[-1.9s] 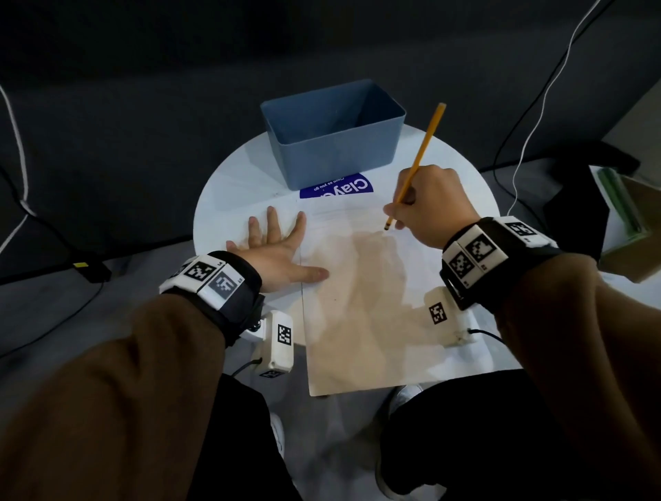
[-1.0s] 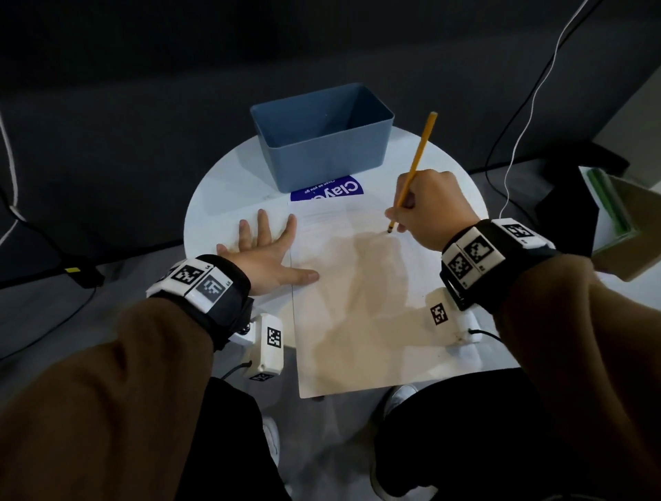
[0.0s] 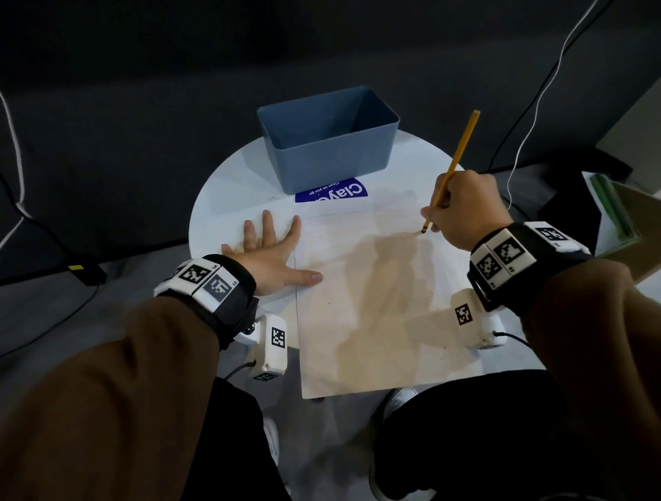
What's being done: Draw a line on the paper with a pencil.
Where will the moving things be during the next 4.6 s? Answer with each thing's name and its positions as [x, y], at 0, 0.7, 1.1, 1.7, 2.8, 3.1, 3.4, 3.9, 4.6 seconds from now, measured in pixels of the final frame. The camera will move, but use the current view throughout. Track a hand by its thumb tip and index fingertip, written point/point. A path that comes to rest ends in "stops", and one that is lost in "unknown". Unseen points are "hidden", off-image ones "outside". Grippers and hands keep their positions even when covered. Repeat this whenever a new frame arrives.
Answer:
yellow pencil: [450, 171] [364, 190] [382, 187] [361, 190] [406, 197] [419, 197] [423, 175] [407, 183] [407, 200]
right hand: [422, 205]/[436, 211] [345, 227]/[358, 230] [360, 222]/[372, 225] [354, 219]/[358, 220] [379, 232]/[390, 237] [388, 229]/[400, 233] [393, 211]/[400, 214] [391, 219]/[395, 221] [394, 225]/[401, 230]

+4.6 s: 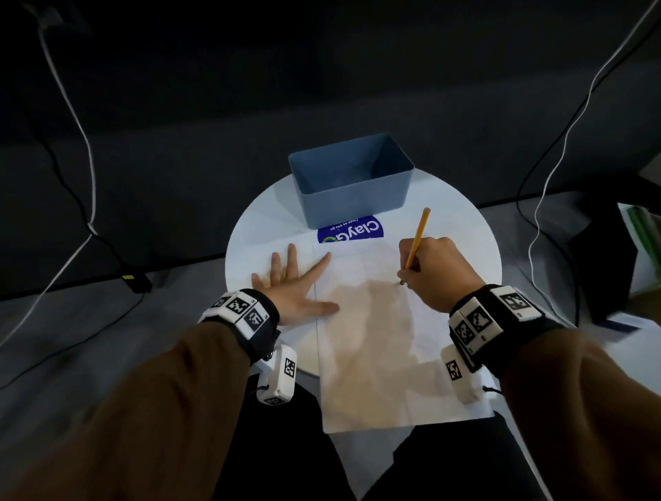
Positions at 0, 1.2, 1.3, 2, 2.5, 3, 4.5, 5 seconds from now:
yellow pencil: [415, 246] [344, 224] [346, 222] [360, 222] [365, 220] [347, 225] [371, 224] [361, 226]
right hand: [403, 267]/[408, 273] [325, 253]/[333, 257] [335, 252]/[343, 255] [344, 251]/[350, 254] [346, 251]/[353, 254] [332, 254]/[338, 257] [352, 248]/[359, 253] [346, 252]/[352, 255]

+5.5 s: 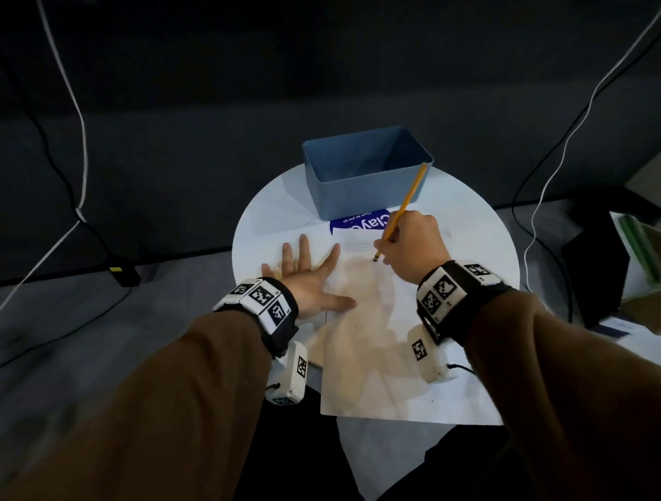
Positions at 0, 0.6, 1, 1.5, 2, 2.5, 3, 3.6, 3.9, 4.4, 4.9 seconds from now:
yellow pencil: [400, 212] [428, 210] [429, 212] [428, 209] [423, 214] [453, 214] [451, 216] [446, 212] [455, 212] [438, 214] [429, 217]
left hand: [356, 306]/[336, 248] [356, 307]/[336, 247] [356, 307]/[336, 247] [356, 307]/[337, 248] [358, 307]/[338, 249] [357, 305]/[336, 247] [394, 301]/[379, 246] [391, 310]/[376, 250] [387, 315]/[375, 248] [387, 315]/[374, 248] [394, 312]/[375, 249]
right hand: [378, 240]/[388, 242] [406, 236]/[412, 240] [406, 237]/[414, 241] [403, 236]/[411, 240] [399, 241]/[407, 246] [430, 240]/[436, 242] [429, 239]/[437, 238] [427, 238]/[434, 236] [429, 239]/[437, 240] [410, 243]/[419, 246] [407, 249]/[420, 252]

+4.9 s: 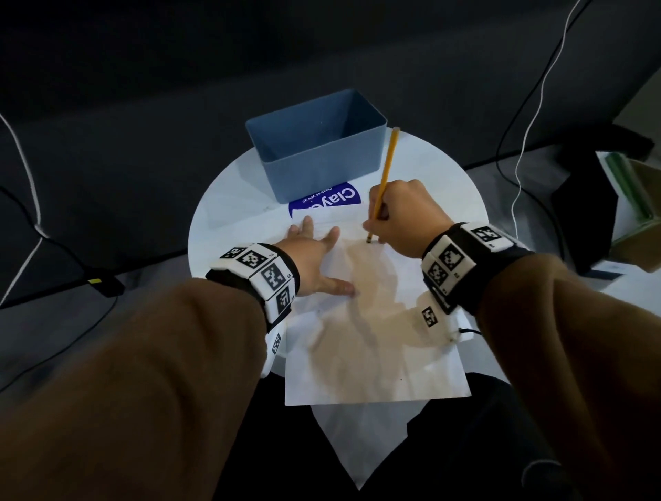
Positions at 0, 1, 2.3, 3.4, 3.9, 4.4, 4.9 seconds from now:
yellow pencil: [383, 185] [409, 176] [402, 178] [392, 176] [399, 178] [410, 184] [425, 177]
left hand: [357, 291]/[336, 227] [354, 284]/[335, 225] [353, 279]/[334, 226] stops
right hand: [367, 222]/[378, 224] [391, 210]/[395, 213] [391, 211]/[394, 213] [376, 207]/[381, 207] [376, 213]/[384, 218] [391, 214]/[397, 220] [408, 211]/[412, 214]

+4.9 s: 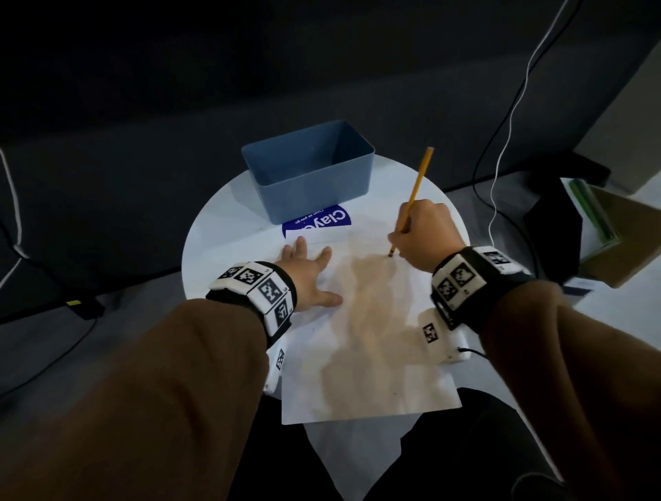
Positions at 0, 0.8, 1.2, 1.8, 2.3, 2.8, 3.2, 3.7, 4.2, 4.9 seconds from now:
yellow pencil: [411, 201] [410, 207] [404, 206] [426, 205] [412, 213] [412, 211] [415, 210] [426, 234] [370, 244] [384, 249]
white sheet of paper: [358, 316] [358, 316] [358, 316] [358, 316] [358, 316] [364, 315] [360, 319] [360, 315] [358, 325] [369, 339]
left hand: [342, 300]/[328, 246] [344, 298]/[329, 246] [343, 298]/[327, 246] [344, 299]/[329, 246] [348, 295]/[325, 243] [295, 239]/[300, 237] [300, 267]/[285, 242] [306, 295]/[288, 263] [311, 311]/[285, 274] [309, 315]/[284, 263]
right hand: [397, 233]/[400, 235] [388, 236]/[396, 241] [382, 237]/[391, 242] [401, 236]/[411, 240] [398, 236]/[405, 241] [401, 235]/[405, 239] [404, 234]/[407, 241] [408, 248]/[414, 254] [349, 262]/[354, 265] [360, 273]/[364, 279]

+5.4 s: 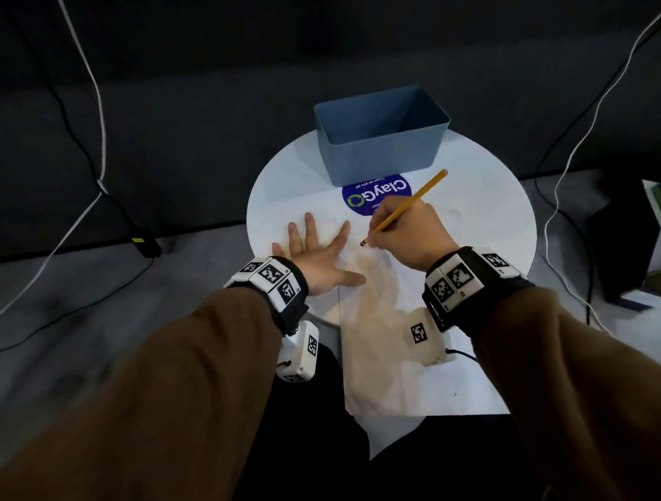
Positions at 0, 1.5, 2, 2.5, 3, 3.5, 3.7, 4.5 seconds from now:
yellow pencil: [404, 208] [369, 198] [395, 192] [423, 187] [429, 189] [432, 191] [374, 197] [419, 185]
right hand: [371, 239]/[373, 231] [347, 226]/[357, 234] [373, 222]/[381, 226] [398, 217]/[407, 221] [404, 217]/[414, 221] [410, 220]/[418, 227] [355, 226]/[365, 233] [393, 214]/[403, 219]

